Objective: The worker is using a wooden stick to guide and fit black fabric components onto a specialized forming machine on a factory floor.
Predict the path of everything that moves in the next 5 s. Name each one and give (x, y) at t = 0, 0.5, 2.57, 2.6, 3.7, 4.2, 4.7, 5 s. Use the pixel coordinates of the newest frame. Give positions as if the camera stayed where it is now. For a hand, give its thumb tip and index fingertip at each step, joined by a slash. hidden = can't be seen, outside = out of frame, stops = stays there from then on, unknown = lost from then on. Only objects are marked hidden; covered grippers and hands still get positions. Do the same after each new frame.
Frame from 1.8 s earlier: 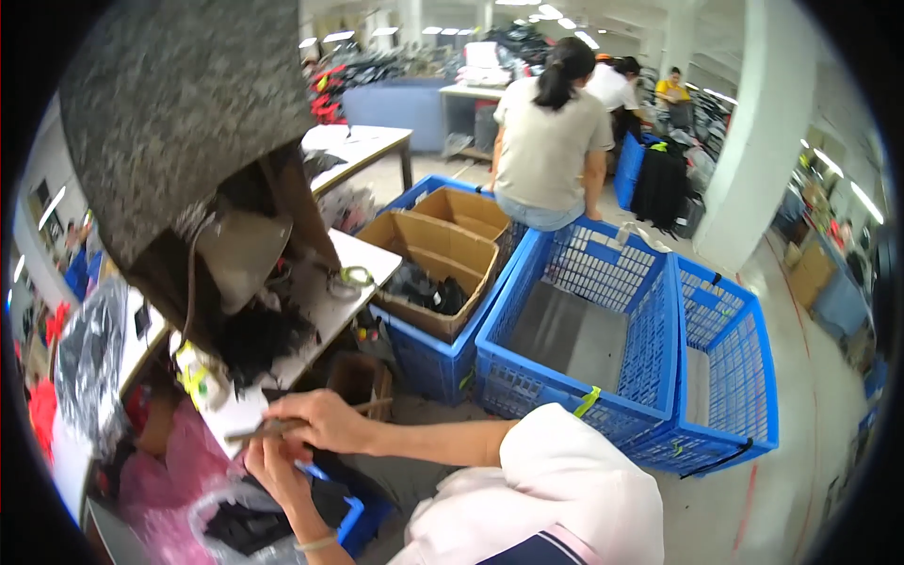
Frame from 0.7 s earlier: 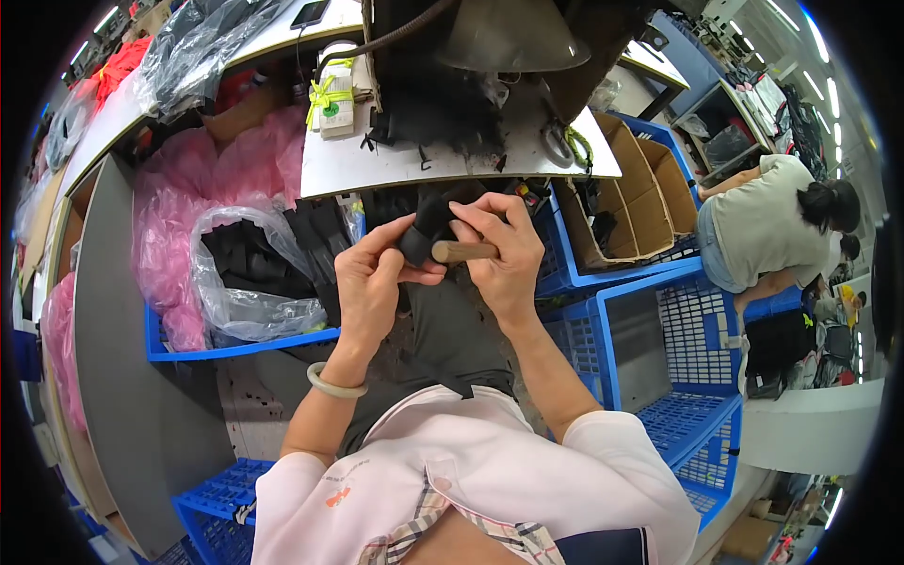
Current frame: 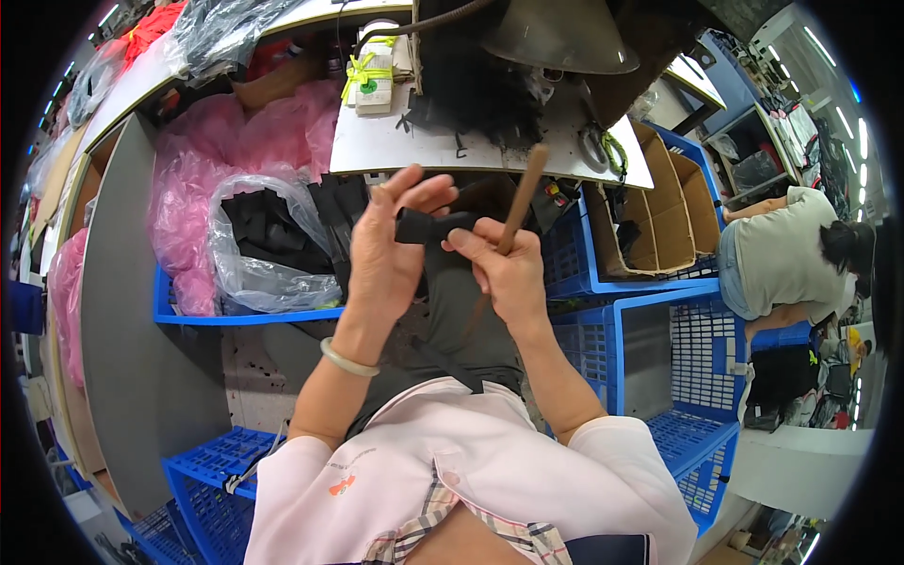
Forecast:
wooden stick: (506, 243) (431, 251) (353, 323) (357, 332) (361, 301) (331, 268) (387, 286) (369, 291)
black fabric sleeve: (431, 227) (399, 240) (315, 289) (313, 292) (299, 261) (292, 246) (294, 245) (278, 244)
left hand: (397, 191)/(424, 174) (409, 218)/(433, 178) (288, 243)/(314, 262) (283, 247)/(309, 268) (297, 239)/(320, 228) (278, 215)/(298, 243) (272, 220)/(292, 237) (250, 213)/(273, 238)
right hand: (455, 238)/(466, 258) (410, 257)/(412, 274) (361, 329)/(329, 292) (364, 334)/(329, 300) (346, 301)/(314, 266) (337, 294)/(322, 250) (415, 333)/(406, 307) (413, 318)/(400, 299)

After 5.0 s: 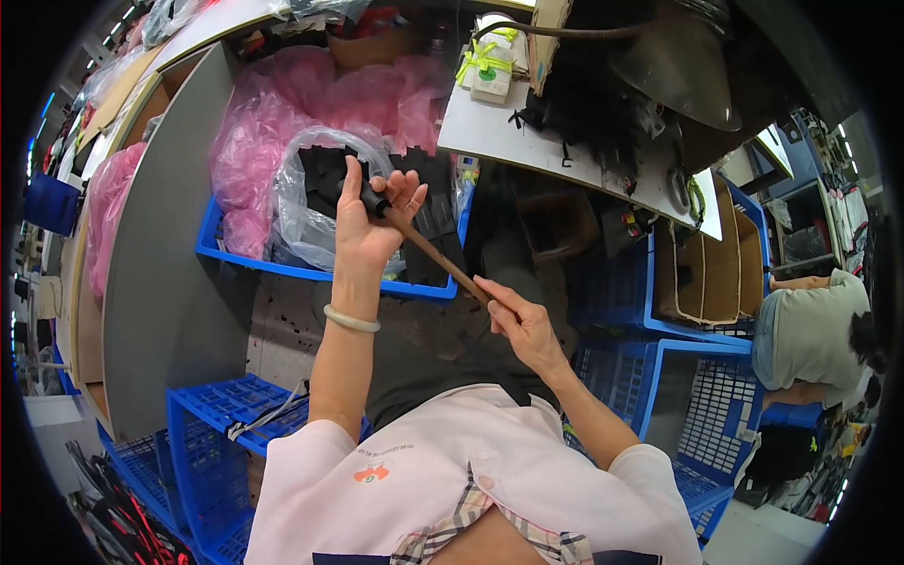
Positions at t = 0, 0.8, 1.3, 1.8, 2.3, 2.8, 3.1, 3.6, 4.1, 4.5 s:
wooden stick: (452, 270) (428, 255) (423, 220) (443, 231) (565, 159) (492, 219) (435, 228) (357, 170) (389, 143) (474, 182)
black fabric sleeve: (371, 199) (362, 148) (333, 147) (394, 160) (434, 220) (462, 296) (423, 309) (359, 271) (307, 173) (372, 197)
black webbing strap: hidden hidden hidden hidden hidden hidden hidden hidden (355, 186) (445, 228)
left hand: (349, 160)/(369, 192) (389, 139)/(393, 177) (383, 140)/(396, 174) (385, 143)/(463, 156) (417, 187)/(417, 257) (469, 306)/(472, 330) (432, 332)/(444, 349) (362, 255)/(374, 254) (328, 162)/(328, 162) (415, 201)/(413, 193)
right hand: (491, 307)/(481, 285) (440, 255)/(447, 272) (446, 235)/(454, 244) (460, 235)/(464, 255) (523, 212)/(506, 189) (462, 263)/(473, 261) (418, 272)/(430, 271) (372, 194)/(376, 188) (365, 185)/(369, 179) (438, 220)/(458, 218)

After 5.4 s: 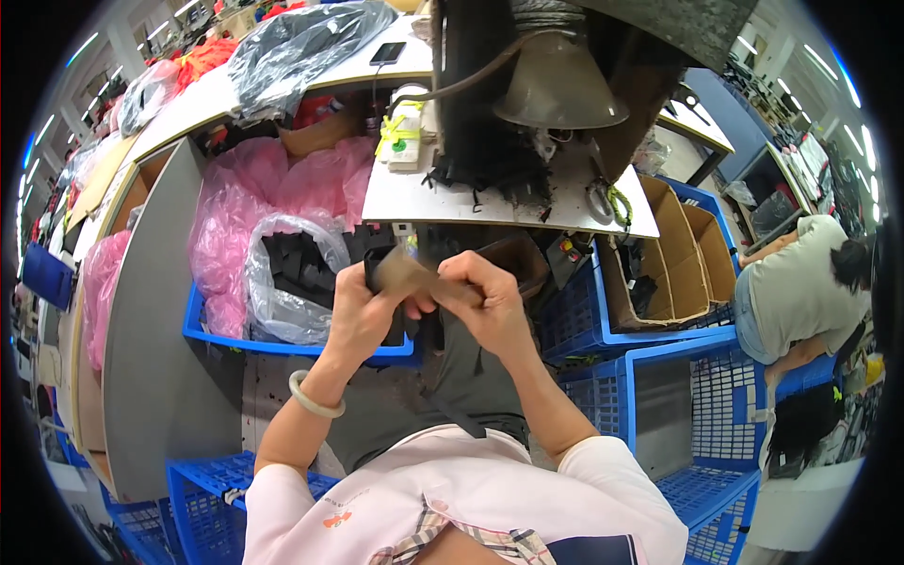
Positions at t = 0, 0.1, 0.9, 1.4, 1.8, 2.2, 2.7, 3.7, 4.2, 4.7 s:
wooden stick: (452, 290) (494, 259) (384, 350) (365, 322) (378, 333) (407, 223) (457, 248) (411, 250) (386, 266) (377, 261)
black fabric sleeve: (386, 271) (376, 261) (342, 277) (327, 260) (332, 261) (381, 286) (341, 342) (363, 338) (361, 350) (367, 322)
black webbing strap: (431, 311) (424, 304) (377, 310) (364, 296) (364, 295) (381, 251) (354, 348) (366, 350) (363, 364) (370, 336)
left hand: (421, 272)/(427, 276) (402, 253)/(412, 263) (347, 249)/(347, 247) (331, 235)/(341, 229) (359, 237)/(375, 234) (425, 294)/(428, 294) (349, 314)/(412, 369) (390, 310)/(417, 327) (383, 318)/(409, 328) (388, 332)/(396, 338)
right hand: (440, 293)/(445, 286) (440, 284)/(444, 276) (399, 313)/(396, 304) (383, 320)/(372, 298) (397, 315)/(381, 287) (397, 267)/(387, 237) (412, 296)/(404, 278) (383, 275)/(393, 257) (367, 287)/(382, 290) (370, 283)/(386, 286)

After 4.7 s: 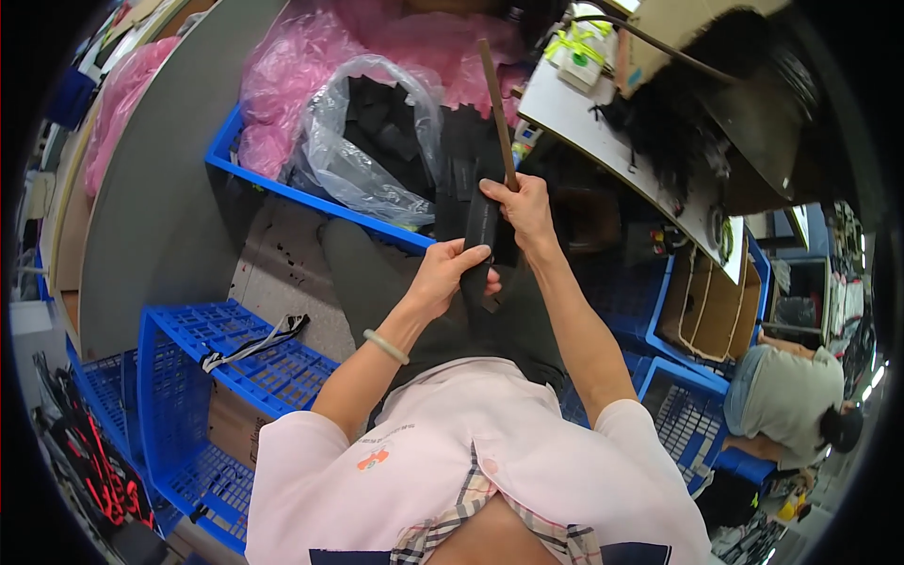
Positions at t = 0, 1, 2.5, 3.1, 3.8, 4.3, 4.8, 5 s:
wooden stick: (507, 162) (493, 194) (687, 262) (676, 278) (616, 262) (562, 246) (612, 218) (604, 211)
black fabric sleeve: (480, 229) (503, 149) hidden hidden hidden hidden hidden hidden
black webbing strap: (477, 247) (502, 154) hidden hidden hidden hidden hidden hidden
black fabric sleeve: hidden hidden (621, 208) (640, 221) (574, 252) (554, 259) (546, 196) (542, 190)
left hand: (489, 245)/(492, 255) (421, 147)/(409, 142) (621, 201)/(623, 212) (615, 232)/(609, 206) (568, 238)/(570, 237) (550, 220)/(553, 217) (531, 189)/(539, 195) (529, 187)/(533, 199)
right hand: (488, 182)/(504, 194) (514, 216)/(513, 197) (652, 242)/(653, 228) (650, 253)/(655, 245) (588, 252)/(591, 257) (581, 234)/(588, 214) (574, 217)/(582, 186) (553, 206)/(562, 174)

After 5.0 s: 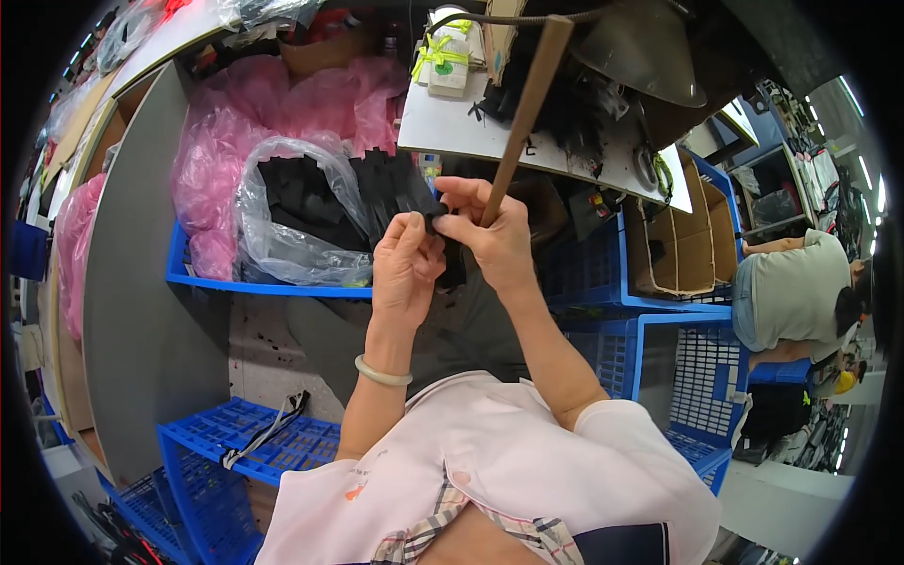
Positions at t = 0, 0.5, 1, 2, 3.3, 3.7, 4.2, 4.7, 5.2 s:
wooden stick: (494, 208) (505, 219) (509, 202) (519, 208) (514, 213) (488, 216) (491, 230) (483, 228) (428, 248)
black fabric sleeve: (428, 215) (443, 236) (443, 232) (443, 217) (439, 222) (423, 237) (417, 224) (417, 229) (391, 229)
left hand: (415, 217)/(424, 226) (417, 221)/(420, 242) (434, 231)/(439, 223) (419, 237)/(431, 208) (407, 245)/(420, 215) (395, 223)/(404, 207) (383, 222)/(393, 210) (385, 220)/(397, 209) (355, 190)/(388, 209)
right hand: (442, 225)/(439, 192) (464, 242)/(456, 216) (457, 232)/(454, 214) (477, 214)/(474, 205) (466, 218)/(472, 212) (453, 242)/(458, 255) (442, 234)/(442, 249) (436, 230)/(440, 253) (409, 250)/(406, 265)

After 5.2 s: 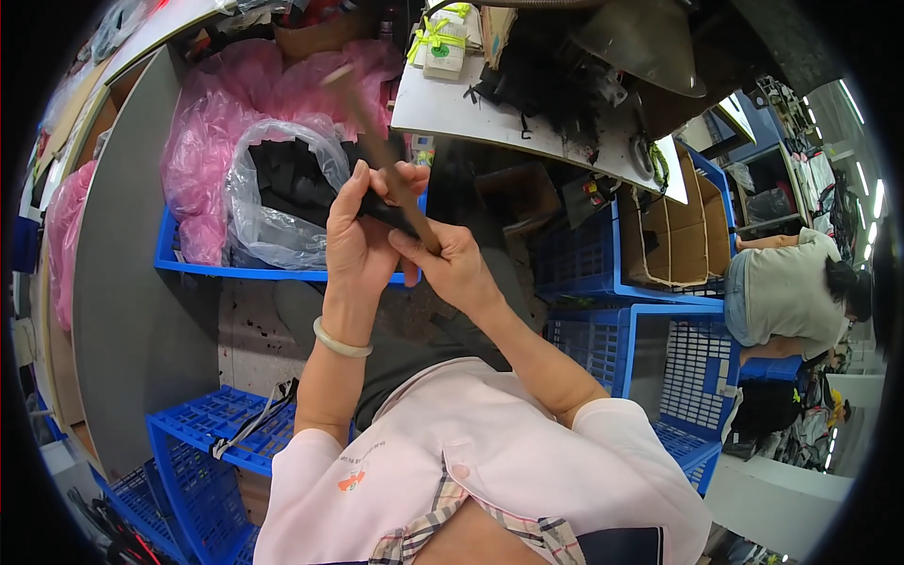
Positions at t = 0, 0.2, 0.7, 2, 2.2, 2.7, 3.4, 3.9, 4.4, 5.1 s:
wooden stick: (422, 230) (443, 225) (438, 221) (397, 273) (394, 278) (385, 276) (385, 240) (380, 227) (400, 226) (448, 231)
black fabric sleeve: (384, 209) (390, 210) (379, 203) (360, 224) (357, 225) (352, 207) (320, 178) (310, 174) (356, 197) (366, 224)
left hand: (349, 169)/(382, 189) (376, 185)/(390, 205) (372, 165)/(404, 164) (390, 208)/(404, 204) (386, 212)/(401, 206) (381, 192)/(394, 187) (341, 156)/(352, 163) (327, 153)/(337, 155) (369, 176)/(381, 176) (308, 181)/(365, 181)
right hand: (402, 231)/(399, 247) (416, 232)/(415, 259) (414, 232)/(403, 237) unknown

